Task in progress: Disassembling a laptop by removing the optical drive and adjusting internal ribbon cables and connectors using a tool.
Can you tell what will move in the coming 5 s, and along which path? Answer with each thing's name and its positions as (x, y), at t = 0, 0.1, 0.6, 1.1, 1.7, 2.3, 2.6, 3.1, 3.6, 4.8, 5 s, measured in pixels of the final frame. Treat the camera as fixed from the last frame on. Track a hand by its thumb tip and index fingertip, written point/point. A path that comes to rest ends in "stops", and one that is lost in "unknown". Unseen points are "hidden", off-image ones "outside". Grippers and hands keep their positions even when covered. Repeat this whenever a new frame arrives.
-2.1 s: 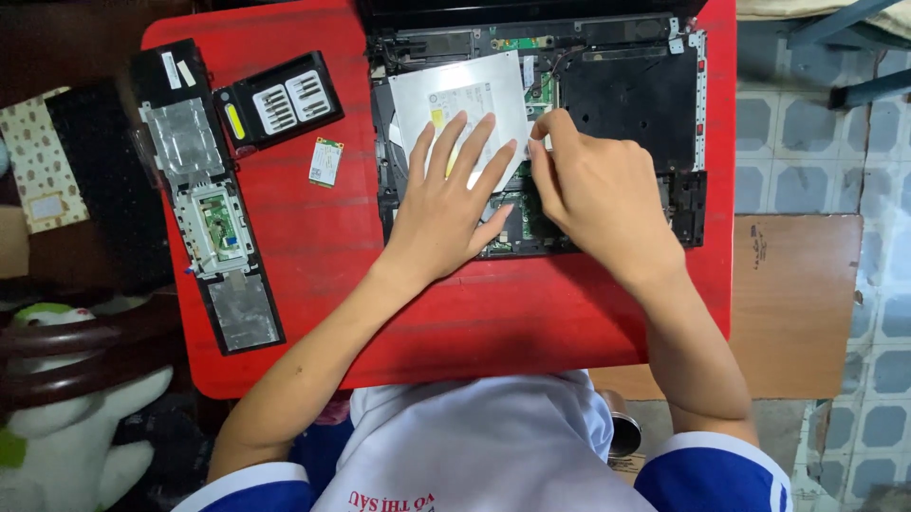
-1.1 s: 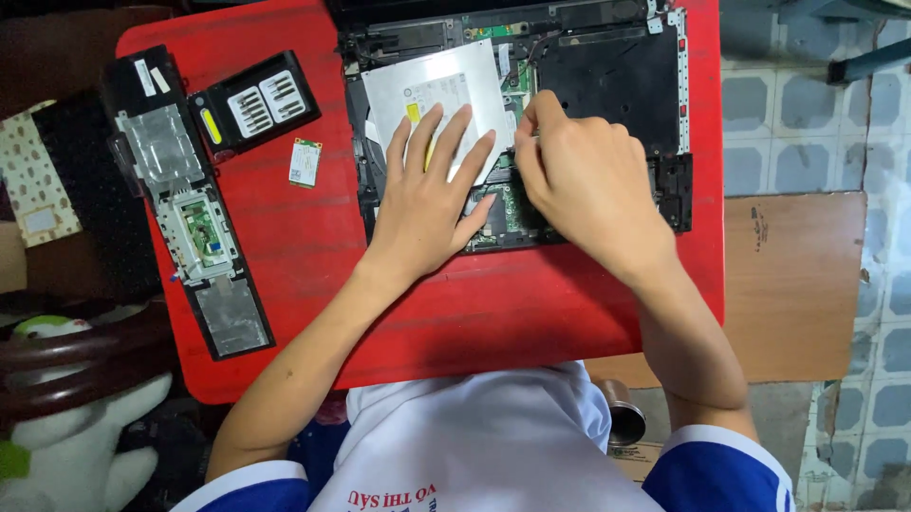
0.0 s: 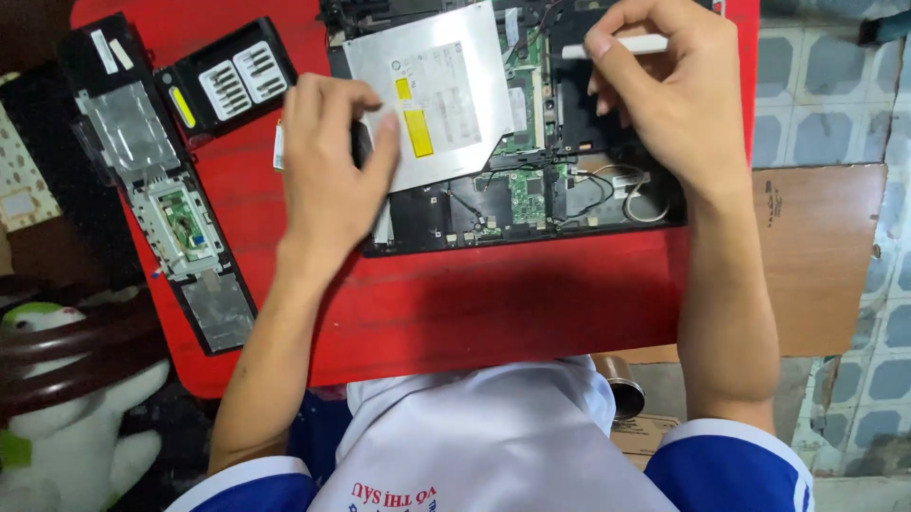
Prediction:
silver optical drive: (430, 100) (430, 99) (429, 101) (432, 101) (428, 102) (432, 108) (432, 114) (434, 122) (434, 127) (514, 143) (514, 140)
white-handled screwdriver: (615, 47) (595, 66) (563, 59) (568, 47) (582, 68) (596, 88) (589, 93) (581, 102) (584, 98) (610, 135) (617, 133)
left hand: (386, 116)/(371, 107) (355, 105)/(335, 123) (343, 103)/(330, 115) (346, 103)/(329, 145) (336, 109)/(339, 112) (350, 114)/(346, 94) (351, 113)/(349, 99) (371, 122)/(364, 139) (364, 120)/(364, 131) (433, 240)/(418, 219) (429, 243)/(418, 218)
right hand: (594, 34)/(595, 47) (575, 54)/(583, 55) (548, 53)/(537, 51) (553, 42)/(555, 39) (569, 44)/(521, 85) (537, 95)/(532, 71) (536, 105)/(524, 66) (536, 117)/(520, 74) (537, 110)/(523, 67) (630, 7)/(532, 117) (631, 40)/(556, 102)

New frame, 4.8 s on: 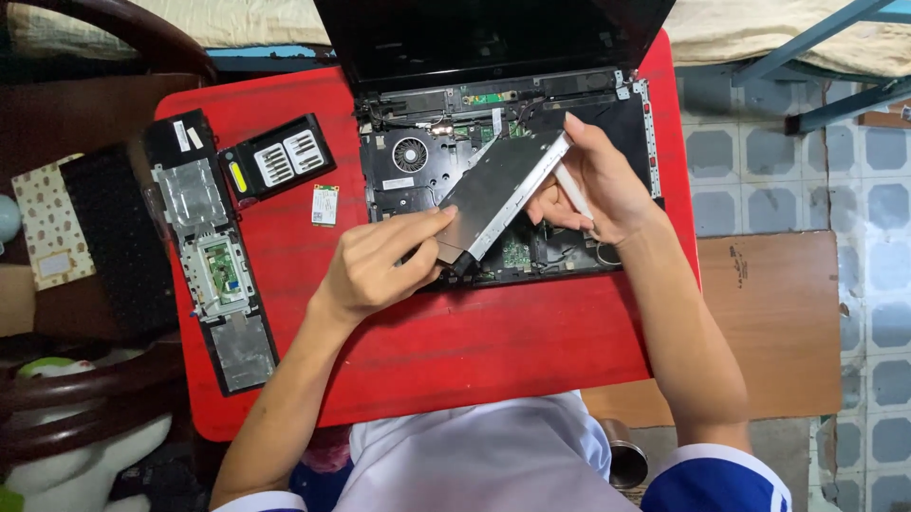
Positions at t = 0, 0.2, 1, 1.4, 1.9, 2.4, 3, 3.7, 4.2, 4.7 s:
silver optical drive: (501, 196) (501, 195) (473, 156) (450, 160) (454, 159) (460, 161) (462, 157) (481, 151) (495, 159) (496, 171)
white-handled screwdriver: (572, 192) (579, 193) (575, 171) (547, 176) (552, 170) (565, 165) (580, 160) (622, 147) (636, 158) (637, 170)
perforated metal cover plate: hidden hidden hidden hidden hidden hidden (398, 180) (405, 171) (416, 173) (418, 186)
left hand: (442, 263)/(429, 251) (439, 264)/(429, 250) (354, 165)/(334, 136) (389, 185)/(382, 162) (394, 184)/(387, 166) (393, 184)/(388, 166) (378, 178)/(376, 163) (373, 173)/(370, 162) (375, 175)/(370, 145) (368, 174)/(376, 160)
right hand: (576, 108)/(514, 181) (581, 128)/(531, 171) (568, 199)/(541, 182) (527, 205)/(507, 195) (517, 171)/(524, 191) (524, 174)/(527, 177) (540, 170)/(542, 169) (572, 154)/(599, 168) (590, 169)/(624, 189) (595, 179)/(632, 200)

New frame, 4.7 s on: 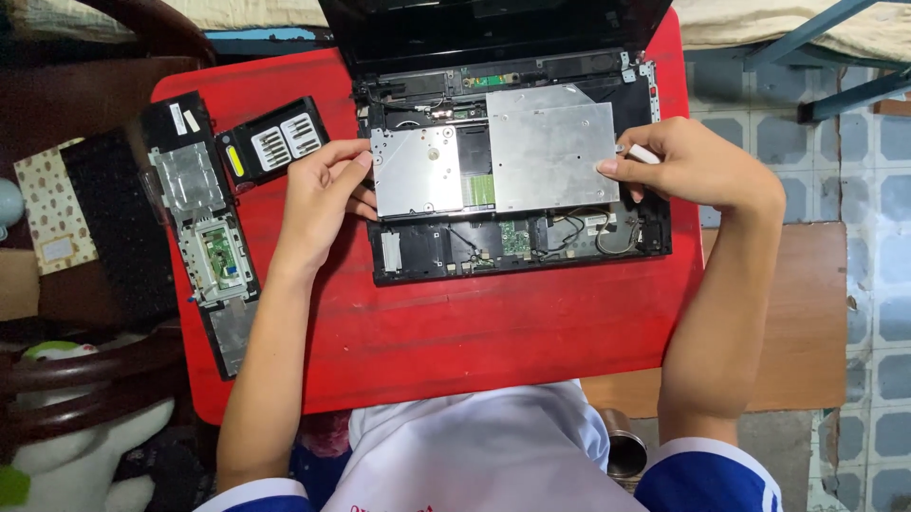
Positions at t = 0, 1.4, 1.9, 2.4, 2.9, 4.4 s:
silver optical drive: (497, 156) (509, 147) (511, 137) stops
white-handled screwdriver: (642, 155) (649, 146) (663, 129) (589, 144) (511, 183) (523, 199)
perforated metal cover plate: (417, 171) (428, 157) (435, 150) (435, 152) (435, 155) (393, 128)
left hand: (367, 158)/(375, 145) (379, 166)/(383, 138) (383, 168)/(393, 147) (405, 179)/(390, 130) (430, 202)/(398, 127) (370, 153)/(358, 158)
right hand: (599, 165)/(637, 187) (607, 152)/(653, 175) (622, 132)/(651, 156) (553, 144)/(548, 106) (476, 196)/(472, 149) (490, 214)/(457, 183)

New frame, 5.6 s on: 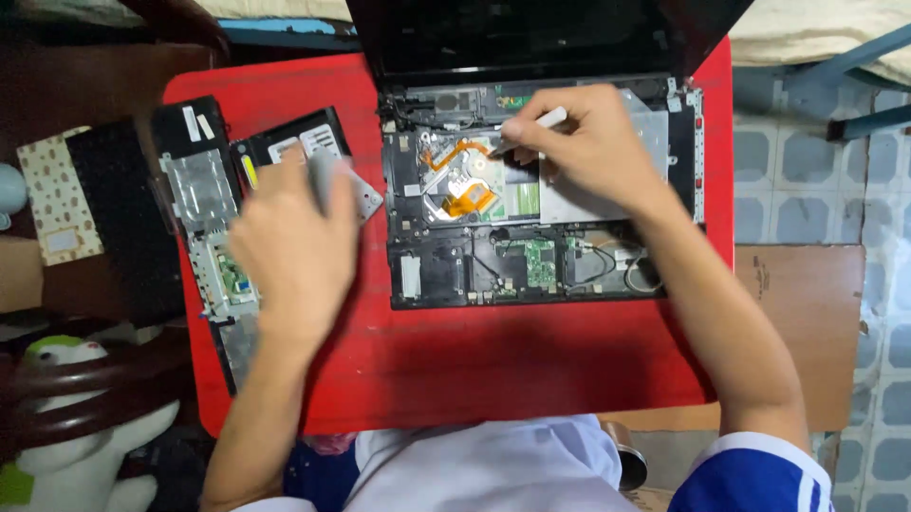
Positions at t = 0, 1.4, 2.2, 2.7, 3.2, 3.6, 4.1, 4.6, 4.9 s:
perforated metal cover plate: (346, 192) (329, 203) stops
left hand: (339, 172)/(300, 154) (508, 212)/(501, 167) (507, 217)/(501, 172) stops
right hand: (503, 128)/(509, 140) (517, 116)/(525, 110) (515, 125)/(519, 127) (513, 127)/(508, 126) (513, 128)/(502, 111) (521, 122)/(505, 98) (520, 131)/(502, 103) (518, 128)/(506, 120) (518, 135)/(502, 112)

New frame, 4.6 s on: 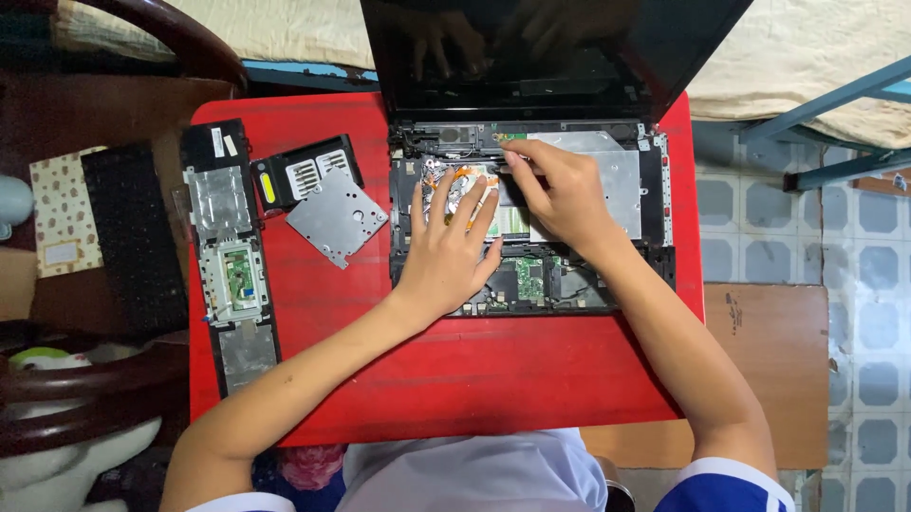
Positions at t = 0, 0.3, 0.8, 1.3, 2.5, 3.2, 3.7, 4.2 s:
right hand: (512, 155)/(501, 148) (512, 160)/(498, 140) (509, 158)/(508, 143) (509, 154)/(501, 128) (510, 164)/(498, 144) stops

